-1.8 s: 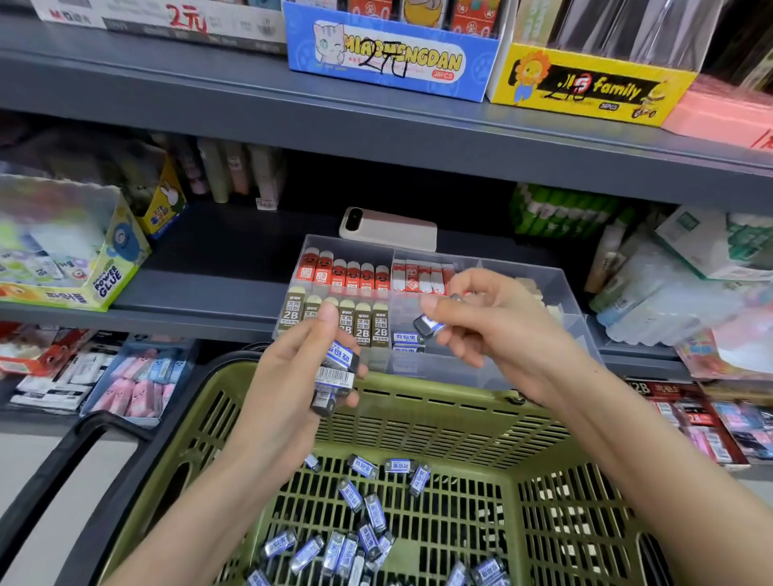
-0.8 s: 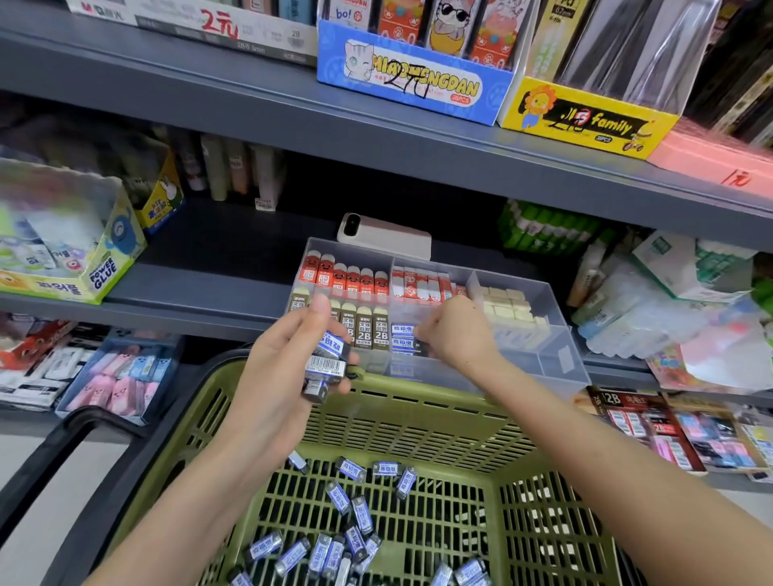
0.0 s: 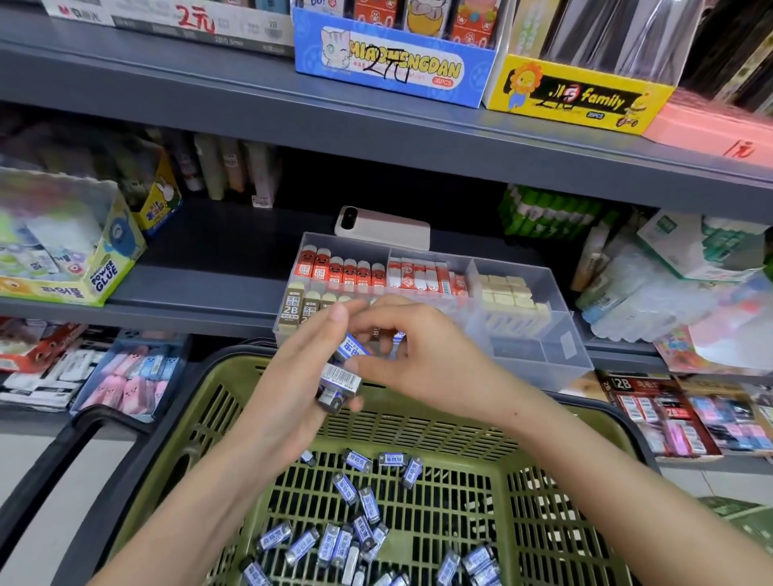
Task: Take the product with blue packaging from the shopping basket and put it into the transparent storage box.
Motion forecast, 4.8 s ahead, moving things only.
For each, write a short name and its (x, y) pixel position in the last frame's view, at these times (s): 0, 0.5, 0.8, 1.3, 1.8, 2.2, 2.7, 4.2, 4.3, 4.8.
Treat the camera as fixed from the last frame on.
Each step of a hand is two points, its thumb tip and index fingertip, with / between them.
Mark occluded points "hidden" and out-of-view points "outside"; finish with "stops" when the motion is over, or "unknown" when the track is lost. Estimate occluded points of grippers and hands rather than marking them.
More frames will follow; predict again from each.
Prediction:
blue-labelled eraser: (351, 349) (437, 332) (448, 346) hidden hidden hidden hidden hidden hidden hidden
blue-labelled eraser: hidden hidden hidden hidden (366, 349) (439, 319) (437, 346) hidden hidden hidden
blue-labelled eraser: hidden hidden hidden hidden hidden hidden hidden (378, 358) (384, 355) (388, 343)
left hand: (348, 308)/(381, 302) (344, 324)/(379, 310) (345, 336)/(364, 290) (344, 337)/(364, 299) (372, 333)/(364, 359) (342, 315)/(372, 340) (343, 314)/(374, 343) (383, 387)/(395, 340) (384, 373)/(391, 334) (368, 334)/(390, 326)
right hand: (340, 361)/(327, 335) (435, 333)/(444, 326) (436, 345)/(445, 339) (443, 342)/(434, 349) (370, 327)/(356, 319) (442, 318)/(445, 310) (431, 340)/(433, 332) (438, 307)/(434, 311) (441, 313)/(434, 319) (400, 315)/(390, 309)

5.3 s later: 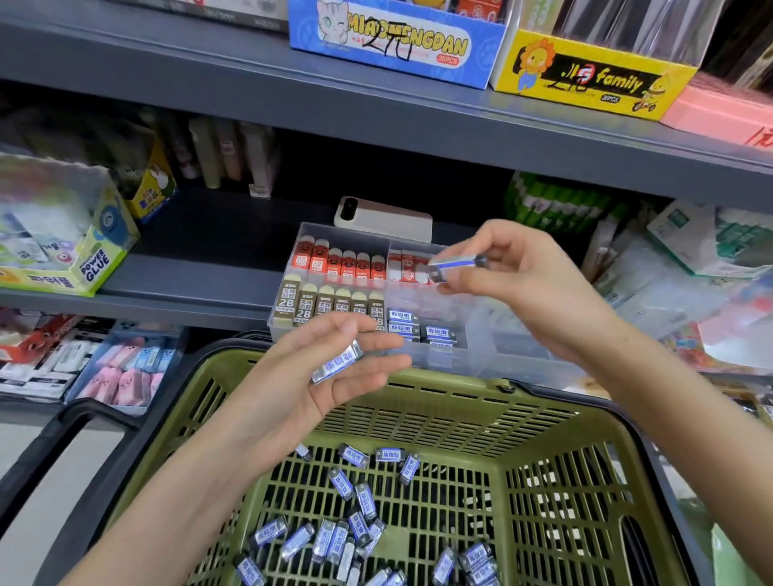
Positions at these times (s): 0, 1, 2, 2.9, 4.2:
blue-labelled eraser: (457, 266) (435, 319) hidden hidden hidden
blue-labelled eraser: (337, 361) (328, 363) (349, 364) (439, 321) (439, 321)
left hand: (356, 326)/(383, 329) (357, 339)/(377, 330) (341, 304)/(384, 306) (390, 374)/(388, 347) (385, 477)/(391, 454)
right hand: (440, 281)/(459, 268) (445, 296)/(444, 300) (352, 372)/(349, 345) (448, 324)/(452, 321) (448, 536)/(441, 501)

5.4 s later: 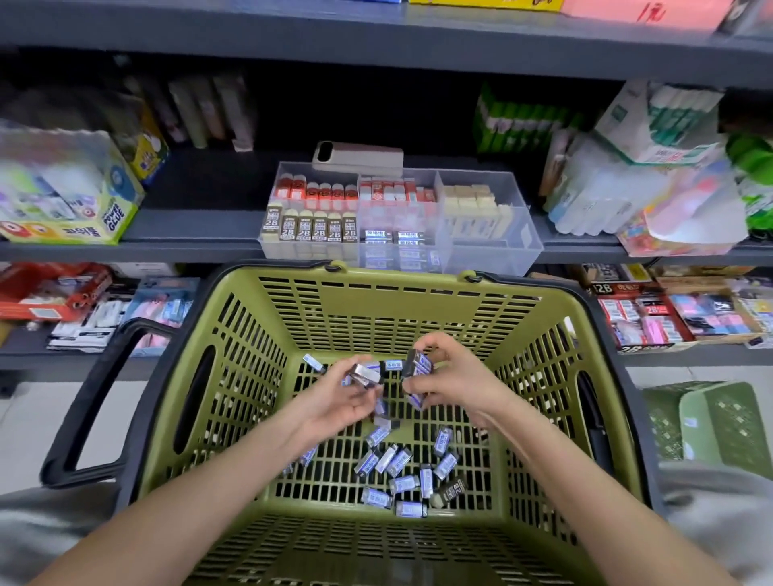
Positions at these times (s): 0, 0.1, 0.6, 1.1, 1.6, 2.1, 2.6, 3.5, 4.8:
bunch of blue-labelled erasers: (364, 376) (369, 371) (365, 367) (329, 261) (299, 251) (303, 250) (312, 252) (304, 247) (311, 251)
small bunch of blue-labelled erasers: (417, 375) (406, 358) hidden hidden hidden hidden hidden hidden hidden
blue-labelled eraser: hidden hidden (376, 325) (403, 198) (374, 231) (373, 231) hidden hidden hidden
blue-labelled eraser: hidden hidden hidden hidden hidden hidden hidden (311, 224) (385, 228)
left hand: (371, 360)/(380, 360) (375, 356)/(393, 359) (383, 329)/(395, 339) (341, 231)/(364, 230) (300, 222)/(322, 219) (304, 221)/(328, 215) (315, 223)/(340, 219) (305, 215)/(332, 209) (312, 215)/(326, 211)
right hand: (403, 390)/(410, 355) (392, 375)/(400, 338) (376, 341)/(373, 318) (408, 206)/(404, 189) (387, 236)/(373, 225) (398, 222)/(382, 228) (355, 206)/(355, 227) (357, 232)/(390, 246) (406, 218)/(400, 225)

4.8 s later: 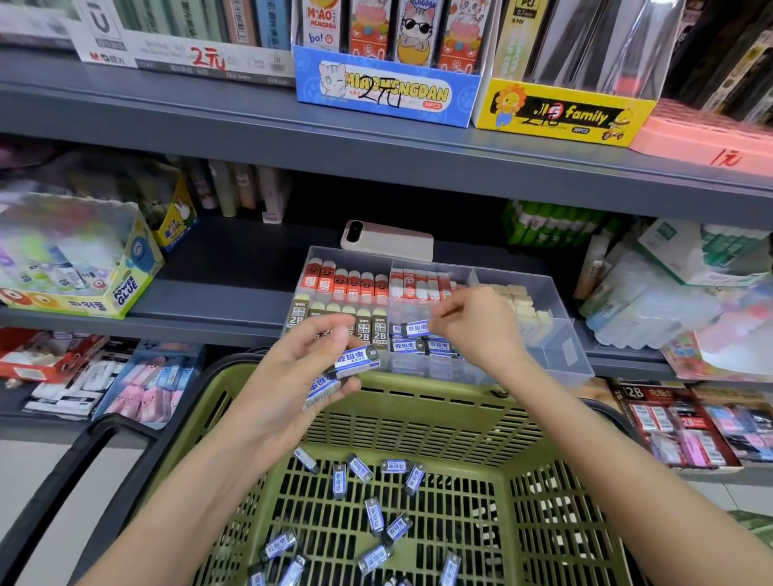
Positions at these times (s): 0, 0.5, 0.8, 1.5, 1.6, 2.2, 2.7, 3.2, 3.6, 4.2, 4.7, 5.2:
bunch of blue-labelled erasers: (342, 371) (342, 372) (330, 385) (332, 371) (337, 370) hidden hidden hidden hidden hidden hidden hidden
blue-labelled eraser: (356, 360) (358, 360) (356, 362) (414, 323) (407, 323) stops
blue-labelled eraser: hidden hidden hidden hidden (355, 350) (356, 356) (459, 298) (449, 348) (438, 341) hidden hidden hidden
blue-labelled eraser: hidden hidden hidden hidden hidden (348, 388) (364, 385) (380, 382) (386, 375) (433, 317) (439, 334) (440, 334)
left hand: (348, 332)/(362, 324) (349, 333)/(366, 326) (348, 330)/(362, 325) (343, 339)/(366, 330) (337, 327)/(369, 332) (339, 318)/(365, 348) (409, 358)/(418, 347) (398, 401)/(410, 372) (405, 376)/(391, 387) (417, 340)/(410, 326) (383, 375)/(386, 360) (368, 560)/(371, 500)
right hand: (441, 320)/(433, 326) (422, 318)/(417, 327) (357, 349)/(360, 364) (427, 306)/(433, 324) (421, 310)/(431, 328) (359, 344)/(370, 373) (462, 273)/(465, 283) (434, 348)/(446, 344) (429, 340)/(455, 360) (445, 321)/(441, 306) (443, 334)/(444, 334) (414, 548)/(408, 495)

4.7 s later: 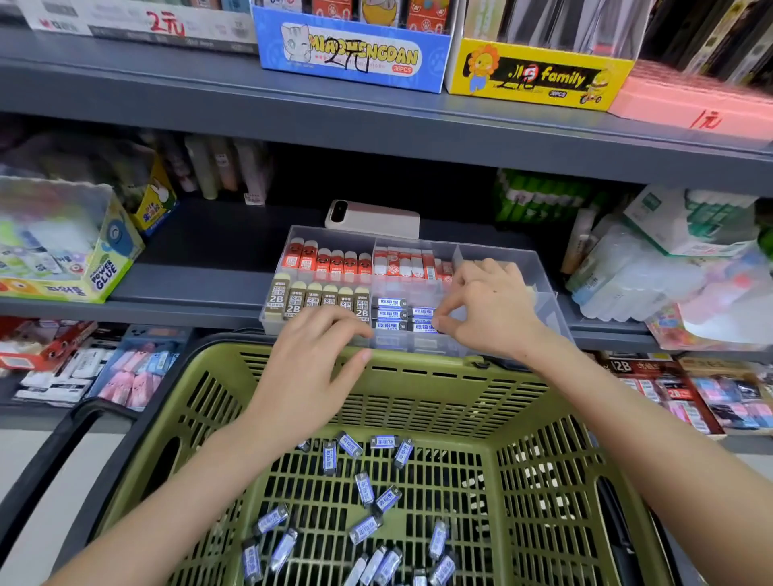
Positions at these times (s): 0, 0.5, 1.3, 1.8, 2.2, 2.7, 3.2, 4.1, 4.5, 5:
bunch of blue-labelled erasers: hidden hidden (369, 539) (364, 528) (335, 516) (327, 524) (323, 508) (324, 487) (328, 442) (322, 365)
blue-labelled eraser: hidden (405, 457) (405, 457) (405, 457) (405, 457) (405, 457) (402, 460) (397, 464) (469, 328) (428, 311)
blue-labelled eraser: hidden hidden hidden hidden hidden hidden hidden (362, 462) (375, 402) (366, 318)
left hand: (364, 352)/(368, 337) (357, 533)/(361, 476) (380, 559)/(375, 517) (371, 477)/(394, 507) (360, 482)/(368, 501) (346, 469)/(356, 507) (344, 480)/(348, 499) (355, 470)/(352, 467) (361, 415)/(355, 412) (351, 335)/(352, 327)
right hand: (426, 311)/(428, 312) (401, 519)/(395, 469) outside/(412, 534) (362, 547)/(370, 490) (373, 526)/(383, 480) (342, 524)/(348, 488) (355, 487)/(397, 445) (378, 479)/(385, 425) (447, 337)/(460, 307) (414, 302)/(436, 293)

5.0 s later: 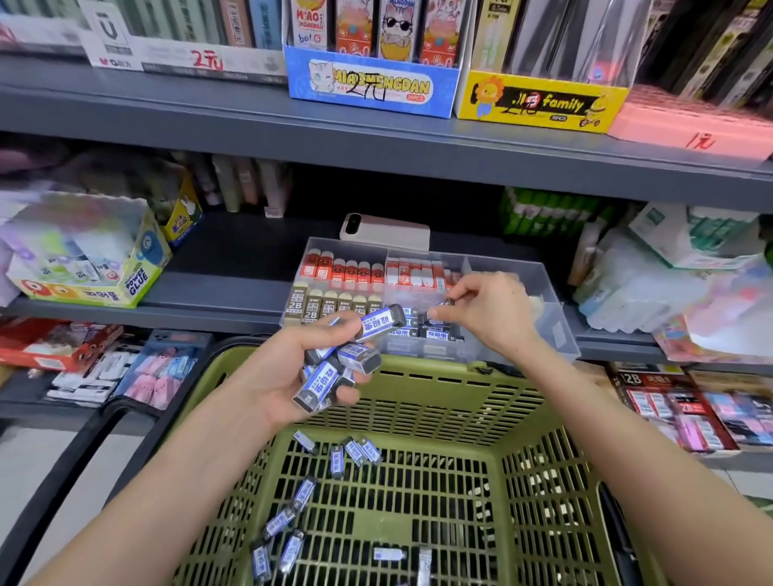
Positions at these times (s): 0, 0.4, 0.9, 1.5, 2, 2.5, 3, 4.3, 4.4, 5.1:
bunch of blue-labelled erasers: (338, 365) (349, 357) (360, 347) (340, 343) (337, 344) (345, 346) (346, 343) (319, 295) (318, 297) (321, 287)
blue-labelled eraser: (379, 321) (393, 313) (406, 294) (452, 301) (431, 310) (431, 313) hidden hidden hidden hidden
blue-labelled eraser: hidden hidden hidden hidden hidden hidden hidden (344, 322) (381, 283) hidden
left hand: (366, 337)/(366, 331) (381, 331)/(381, 324) (394, 308)/(409, 310) (370, 305)/(390, 305) (368, 311)/(386, 306) (378, 313)/(395, 310) (381, 299)/(392, 301) (325, 259)/(327, 265) (320, 256)/(319, 261) (328, 244)/(337, 245)
right hand: (424, 309)/(445, 301) (445, 308)/(455, 322) (415, 307)/(406, 287) (455, 301)/(446, 288) (453, 308)/(437, 308) (453, 310)/(440, 315) (377, 322)/(383, 307) (346, 331)/(356, 341) (383, 302)/(388, 306) (365, 304)/(370, 325)

